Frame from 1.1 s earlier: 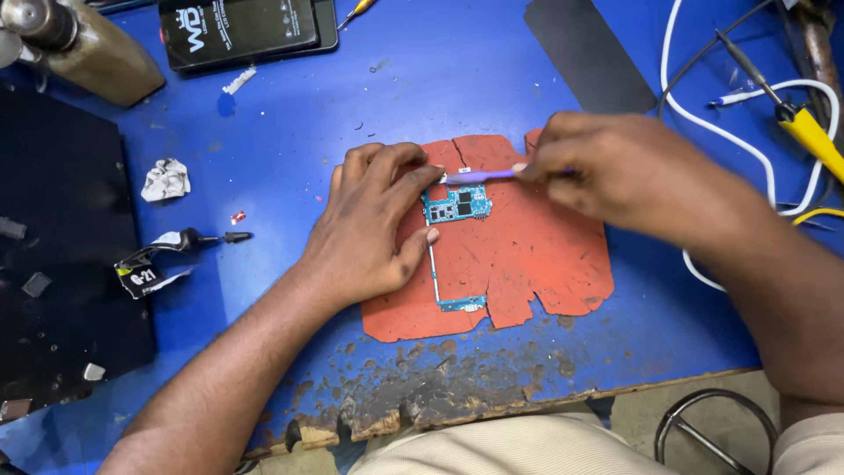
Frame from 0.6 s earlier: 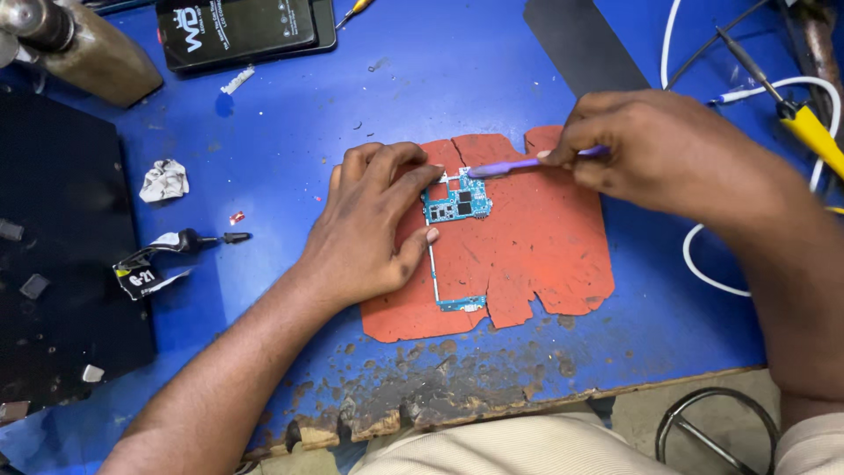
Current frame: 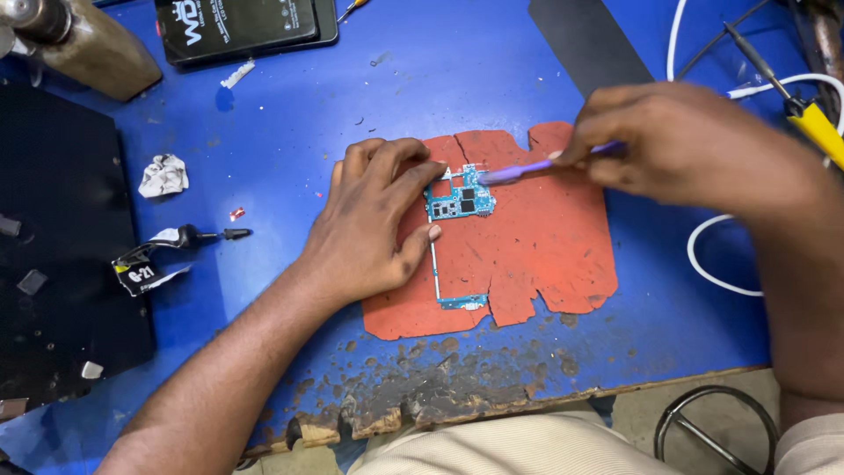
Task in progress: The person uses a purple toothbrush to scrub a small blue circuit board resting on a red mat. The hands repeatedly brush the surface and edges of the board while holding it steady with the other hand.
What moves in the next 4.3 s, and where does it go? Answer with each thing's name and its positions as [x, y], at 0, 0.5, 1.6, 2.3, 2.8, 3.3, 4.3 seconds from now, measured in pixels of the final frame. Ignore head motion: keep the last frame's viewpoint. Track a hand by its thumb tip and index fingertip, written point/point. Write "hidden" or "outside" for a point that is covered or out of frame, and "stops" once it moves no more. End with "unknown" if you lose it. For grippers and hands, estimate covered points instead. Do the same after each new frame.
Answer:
purple toothbrush: [538, 166] [531, 179] [526, 179] [503, 218] [508, 209] [482, 231] [516, 229]
small blue circuit board: [459, 202] [467, 223] [472, 231] [470, 232] [470, 233] stops
left hand: [429, 236]/[435, 167] [428, 250]/[450, 186] [437, 260]/[451, 205] [447, 278]/[437, 217] [448, 278]/[440, 217] [447, 279]/[441, 217] [407, 243]/[441, 224]
right hand: [591, 175]/[568, 157] [576, 158]/[570, 147] [564, 163]/[556, 154] [543, 227]/[539, 204] [560, 220]/[547, 204] [556, 234]/[535, 213] [577, 239]/[561, 225]

